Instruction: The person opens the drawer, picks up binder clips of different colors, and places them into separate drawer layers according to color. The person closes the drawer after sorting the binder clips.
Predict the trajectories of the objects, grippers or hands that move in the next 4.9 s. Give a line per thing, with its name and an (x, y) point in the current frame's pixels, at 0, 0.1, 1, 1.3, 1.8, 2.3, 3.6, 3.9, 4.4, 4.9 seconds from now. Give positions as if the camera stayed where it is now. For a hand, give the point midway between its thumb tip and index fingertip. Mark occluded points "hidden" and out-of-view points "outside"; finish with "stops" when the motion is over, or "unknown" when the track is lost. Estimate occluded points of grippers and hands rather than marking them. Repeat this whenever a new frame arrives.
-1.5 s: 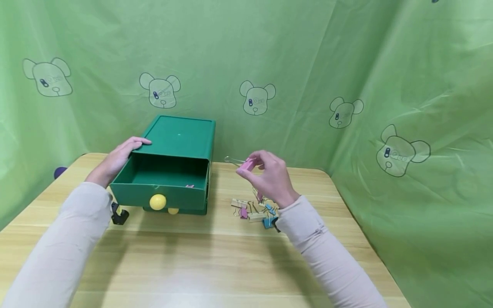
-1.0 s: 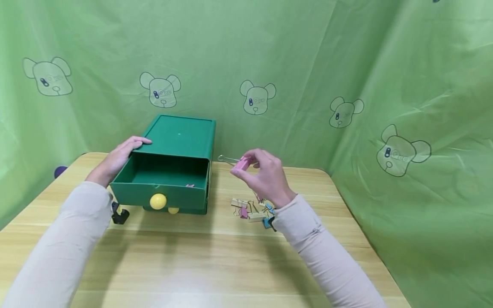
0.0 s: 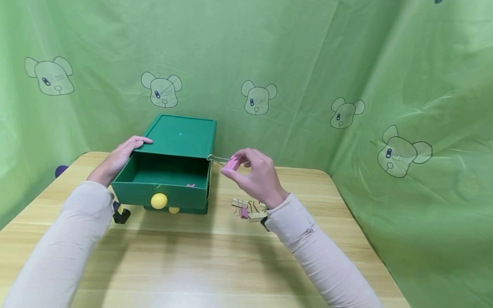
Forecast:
large pink binder clip: (229, 165) (227, 165) (217, 165) (214, 166) (208, 167) (205, 168) (197, 171) (196, 173) (195, 174) (185, 175)
right hand: (241, 165) (240, 165) (230, 165) (227, 165) (221, 166) (218, 168) (211, 172) stops

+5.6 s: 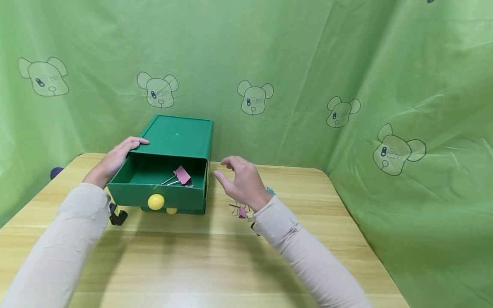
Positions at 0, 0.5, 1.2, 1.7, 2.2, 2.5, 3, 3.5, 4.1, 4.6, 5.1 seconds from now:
right hand: (231, 168) (245, 174) (250, 196) (250, 207) (252, 215) (251, 216) (253, 214) (252, 214) (251, 211) (250, 208) (249, 206)

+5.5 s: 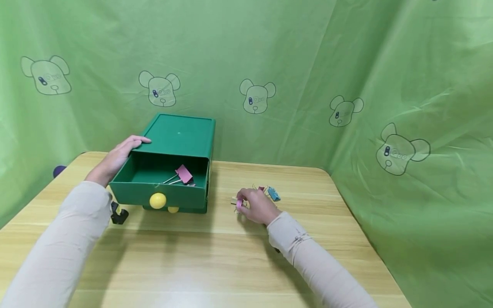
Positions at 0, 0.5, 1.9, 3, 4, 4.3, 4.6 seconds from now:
small pink binder clip: (240, 204) (239, 200) (235, 189) (230, 179) (224, 174) (221, 172) (219, 170)
right hand: (249, 202) (249, 198) (244, 188) (239, 179) (233, 175) (231, 173) (228, 171)

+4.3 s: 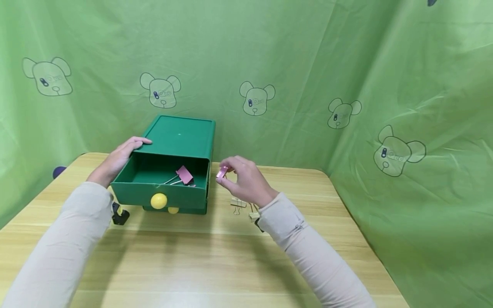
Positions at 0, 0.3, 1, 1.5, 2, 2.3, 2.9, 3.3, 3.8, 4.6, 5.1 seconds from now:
small pink binder clip: (222, 173) (219, 171) (212, 169) (206, 166) (201, 163) (198, 160) (197, 164) (196, 167) (180, 181) stops
right hand: (231, 174) (229, 171) (222, 169) (216, 167) (210, 164) (209, 162) (208, 166) (207, 168) (208, 167) (227, 164) (244, 162)

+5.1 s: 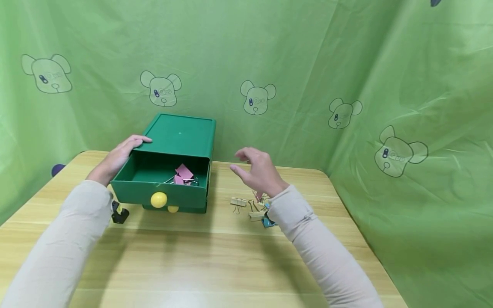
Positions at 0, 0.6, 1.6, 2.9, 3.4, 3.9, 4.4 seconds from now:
right hand: (245, 162) (258, 166) (267, 183) (269, 190) stops

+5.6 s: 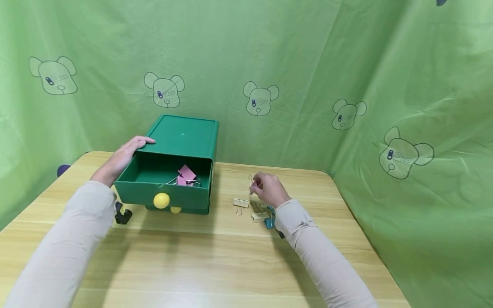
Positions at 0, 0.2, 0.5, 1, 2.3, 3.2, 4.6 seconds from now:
small pink binder clip: (253, 188) (252, 187) (251, 186) (247, 184) (241, 176) (235, 171) (224, 164)
right hand: (264, 184) (262, 183) (262, 182) (258, 180) (251, 175) (246, 171) (237, 164)

